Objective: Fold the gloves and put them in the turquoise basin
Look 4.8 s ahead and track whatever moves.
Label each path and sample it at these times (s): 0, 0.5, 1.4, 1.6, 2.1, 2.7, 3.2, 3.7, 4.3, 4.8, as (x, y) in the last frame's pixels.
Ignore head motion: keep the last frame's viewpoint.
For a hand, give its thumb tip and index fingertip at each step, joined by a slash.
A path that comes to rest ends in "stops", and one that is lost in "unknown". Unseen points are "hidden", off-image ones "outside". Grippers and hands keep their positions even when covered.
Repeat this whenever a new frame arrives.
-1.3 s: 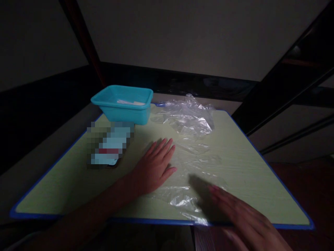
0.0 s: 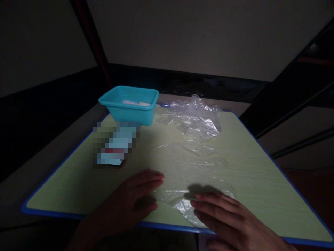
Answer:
clear plastic disposable glove: (188, 178) (186, 172) (186, 167) stops
left hand: (153, 200)/(163, 181) (155, 201)/(159, 191) (165, 197)/(175, 179) (167, 200)/(176, 177) (171, 199)/(179, 178) (171, 201)/(177, 178) (170, 205)/(177, 181) (168, 204)/(174, 180) (168, 205)/(174, 181) (161, 196)/(165, 172)
right hand: (211, 249)/(191, 211) (211, 197)/(202, 200) (189, 199)/(178, 172) (180, 195)/(174, 169) (173, 198)/(176, 173) (188, 200)/(191, 172) (191, 201)/(198, 174) (192, 207)/(190, 179) (188, 216)/(184, 186) (191, 220)/(194, 183)

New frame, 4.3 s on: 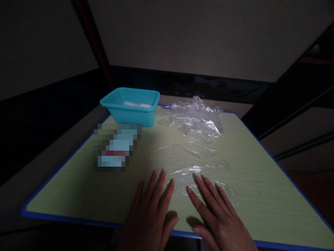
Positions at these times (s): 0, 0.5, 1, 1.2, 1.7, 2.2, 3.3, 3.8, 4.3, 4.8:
clear plastic disposable glove: (189, 170) (188, 173) (189, 185) (195, 192) (197, 192) (197, 192) (198, 191) stops
left hand: (170, 209)/(176, 184) (163, 199)/(166, 175) (173, 208)/(174, 180) (186, 189)/(185, 167) (186, 191)/(185, 169) (181, 187)/(184, 172) (192, 207)/(197, 207) (188, 203)/(195, 201) (187, 203)/(196, 202) (183, 205)/(194, 204)
right hand: (190, 221)/(185, 189) (193, 225)/(196, 186) (206, 203)/(199, 171) (197, 172)/(194, 153) (193, 164)/(191, 145) (209, 171)/(203, 174) (201, 182)/(200, 185) (202, 175)/(199, 181) (203, 187)/(191, 181) (206, 190)/(199, 187)

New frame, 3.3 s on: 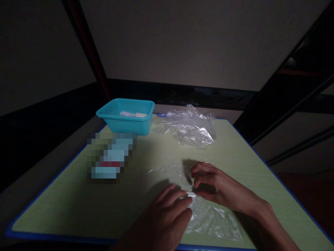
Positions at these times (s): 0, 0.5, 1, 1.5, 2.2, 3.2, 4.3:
clear plastic disposable glove: (192, 199) (192, 199) (191, 198) (191, 198) (189, 198) (181, 199) (169, 197)
left hand: (186, 217)/(192, 217) (183, 213)/(190, 211) (182, 213)/(191, 211) (178, 216)/(190, 213) (153, 200)/(169, 187) (150, 212)/(164, 197) (128, 223)/(144, 203)
right hand: (195, 190)/(194, 194) (196, 182)/(194, 189) (198, 195)/(185, 189) (200, 198)/(194, 196) (212, 186)/(194, 179) (217, 194)/(194, 179) (197, 173)/(177, 158)

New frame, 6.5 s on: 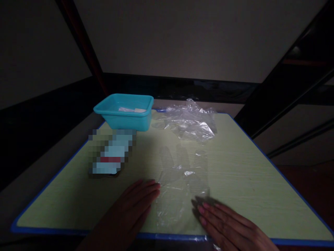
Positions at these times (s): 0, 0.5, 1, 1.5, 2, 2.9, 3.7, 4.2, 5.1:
clear plastic disposable glove: (183, 192) (183, 193) (184, 195) (183, 196) (185, 194) (187, 194) (189, 196) stops
left hand: (145, 205)/(162, 192) (140, 216)/(160, 197) (144, 221)/(160, 196) (144, 219)/(161, 197) (152, 229)/(164, 197) (185, 233)/(183, 203) (161, 207)/(167, 201) (161, 205)/(167, 200) (162, 195)/(168, 201)
right hand: (218, 245)/(198, 220) outside/(200, 218) outside/(198, 212) (209, 229)/(188, 211) (212, 245)/(190, 210) (211, 235)/(190, 204) (219, 247)/(203, 218) (222, 234)/(202, 214) (214, 222)/(192, 211)

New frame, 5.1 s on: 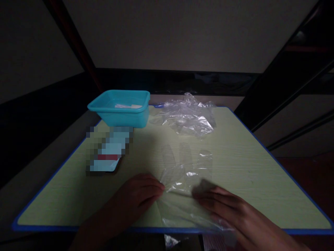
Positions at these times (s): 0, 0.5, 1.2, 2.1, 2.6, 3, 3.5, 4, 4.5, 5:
clear plastic disposable glove: (188, 190) (188, 188) (189, 181) (186, 176) (187, 174) (186, 174) (185, 176) (185, 181) stops
left hand: (160, 191)/(167, 196) (162, 188)/(166, 198) (163, 181)/(163, 189) (165, 171)/(168, 172) (165, 170)/(169, 161) (160, 180)/(158, 163) (160, 188)/(159, 167) (160, 196)/(159, 173) (161, 198)/(160, 175) (157, 199)/(155, 176)
right hand: (212, 215)/(191, 205) (214, 208)/(199, 214) (211, 180)/(205, 191) (203, 168)/(201, 161) (205, 167)/(208, 152) (216, 185)/(219, 168) (214, 185)/(212, 173) (217, 192)/(210, 176) (219, 190)/(208, 175) (214, 188)/(213, 177)

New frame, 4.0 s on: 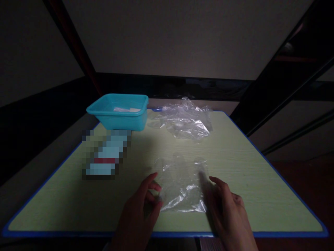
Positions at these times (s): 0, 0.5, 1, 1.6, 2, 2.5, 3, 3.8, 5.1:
left hand: (156, 200)/(155, 177) (157, 201)/(157, 178) (153, 202)/(152, 179) (152, 204)/(155, 181) (152, 204)/(158, 188) (187, 188)/(185, 171) (184, 192)/(187, 171) (158, 183)/(160, 159) (157, 179)/(159, 156)
right hand: (213, 196)/(206, 179) (215, 194)/(205, 179) (210, 191)/(209, 180) (213, 192)/(210, 181) (215, 198)/(210, 185) (197, 184)/(196, 167) (207, 187)/(206, 168) (204, 188)/(201, 169) (199, 188)/(196, 171)

